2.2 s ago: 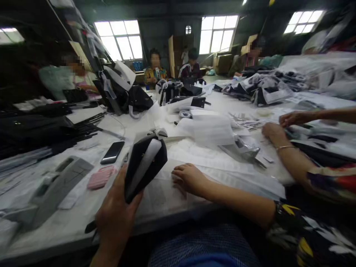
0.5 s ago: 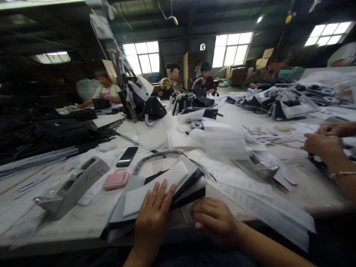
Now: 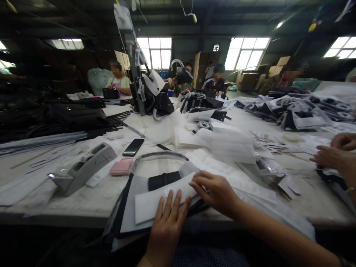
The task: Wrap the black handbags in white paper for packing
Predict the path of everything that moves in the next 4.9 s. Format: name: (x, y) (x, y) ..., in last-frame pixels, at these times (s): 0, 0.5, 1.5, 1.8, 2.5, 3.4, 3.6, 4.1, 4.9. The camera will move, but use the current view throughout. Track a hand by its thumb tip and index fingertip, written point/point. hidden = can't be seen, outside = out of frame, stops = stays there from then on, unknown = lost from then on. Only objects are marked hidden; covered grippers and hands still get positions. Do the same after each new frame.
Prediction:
white paper strip: (188, 168) (192, 170) (200, 174) (197, 201) (202, 213) (200, 216) (197, 206) (196, 196) (205, 230)
left hand: (183, 216)/(190, 198) (184, 219)/(191, 203) (176, 215)/(189, 198) (177, 214)/(187, 197) (196, 212)/(192, 196) (188, 211)/(194, 197) stops

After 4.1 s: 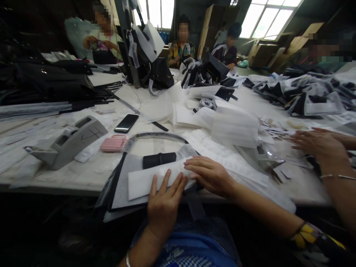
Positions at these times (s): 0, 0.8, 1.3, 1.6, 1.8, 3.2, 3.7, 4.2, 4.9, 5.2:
white paper strip: (190, 178) (195, 207) (186, 171) (184, 176) (182, 175) hidden hidden (188, 174) (188, 182) (189, 177)
right hand: (191, 179)/(184, 170) (208, 237)/(197, 232) (190, 175)/(184, 177) (184, 174)/(187, 168) (182, 171)/(184, 163) (306, 148)/(300, 154) (288, 172)/(284, 175) (293, 194)/(280, 191) (184, 174)/(186, 172) (182, 171)/(182, 166)

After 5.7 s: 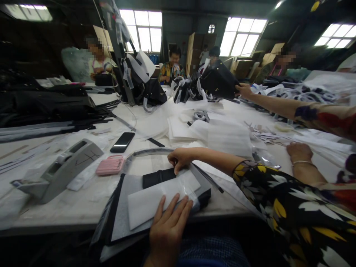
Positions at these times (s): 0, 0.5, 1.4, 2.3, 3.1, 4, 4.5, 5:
black handbag with white padding: (157, 200) (157, 200) (161, 200) (165, 172) (162, 170) (160, 165) (158, 166) (162, 178)
white paper strip: (190, 194) (193, 204) (191, 195) (179, 153) (175, 148) (171, 145) (168, 145) (181, 158)
white paper strip: hidden hidden hidden (216, 162) (222, 145) (204, 236) (178, 217) (171, 212)
left hand: (184, 214)/(194, 203) (181, 216)/(189, 201) (148, 235)/(157, 215) (145, 198)/(143, 177) (143, 192)/(140, 171) (142, 189)/(135, 170) (140, 190)/(133, 170) (148, 198)/(149, 180)
right hand: (177, 177)/(174, 167) (178, 190)/(167, 174) (170, 245)/(171, 236) (222, 169)/(222, 167) (223, 140)/(223, 146) (191, 206)/(189, 202) (178, 203)/(181, 179) (165, 167)/(159, 166)

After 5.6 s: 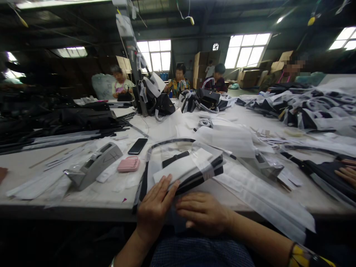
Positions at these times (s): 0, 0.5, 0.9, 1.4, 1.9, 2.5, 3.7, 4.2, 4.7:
black handbag with white padding: (181, 174) (181, 189) (186, 183) stops
white paper strip: (204, 164) (204, 182) (207, 180) (211, 176) stops
white paper strip: (178, 219) (165, 172) (165, 165) (161, 157) (170, 198) (175, 203) (173, 196) (171, 193) (176, 204)
left hand: (170, 194)/(178, 182) (178, 212)/(190, 202) (179, 213)/(190, 202) (178, 212)/(190, 200) (176, 212)/(182, 206) (171, 214)/(172, 209) (170, 214)/(179, 204) (169, 211)/(178, 201) (173, 207)/(178, 195)
right hand: (188, 229)/(177, 215) (165, 159)/(171, 158) (162, 154)/(165, 154) (165, 169)/(163, 155) (178, 199)/(169, 201) (182, 211)/(171, 206) (164, 176)/(166, 178) (162, 171)/(161, 172) (201, 230)/(190, 226)

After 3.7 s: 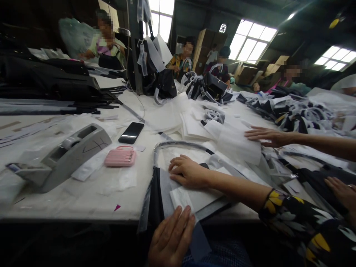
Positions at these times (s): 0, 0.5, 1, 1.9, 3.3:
white paper strip: (186, 208) (184, 203) (190, 217) (200, 247) (190, 213)
left hand: (185, 233)/(194, 218) (182, 227)/(193, 214) (184, 219)/(193, 207) (182, 220)/(197, 208) (183, 221)/(193, 212)
right hand: (171, 177)/(171, 179) (166, 169)/(163, 169) (218, 248)/(208, 246) outside (218, 252)/(208, 258)

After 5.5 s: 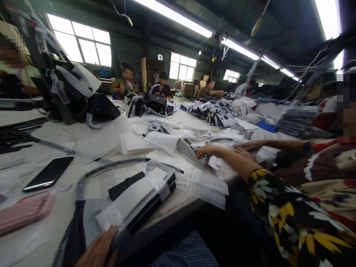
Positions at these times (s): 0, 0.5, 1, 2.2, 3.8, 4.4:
right hand: (194, 150)/(197, 155) (212, 148)/(210, 153) (212, 161)/(211, 158) (117, 224)/(120, 220) unknown

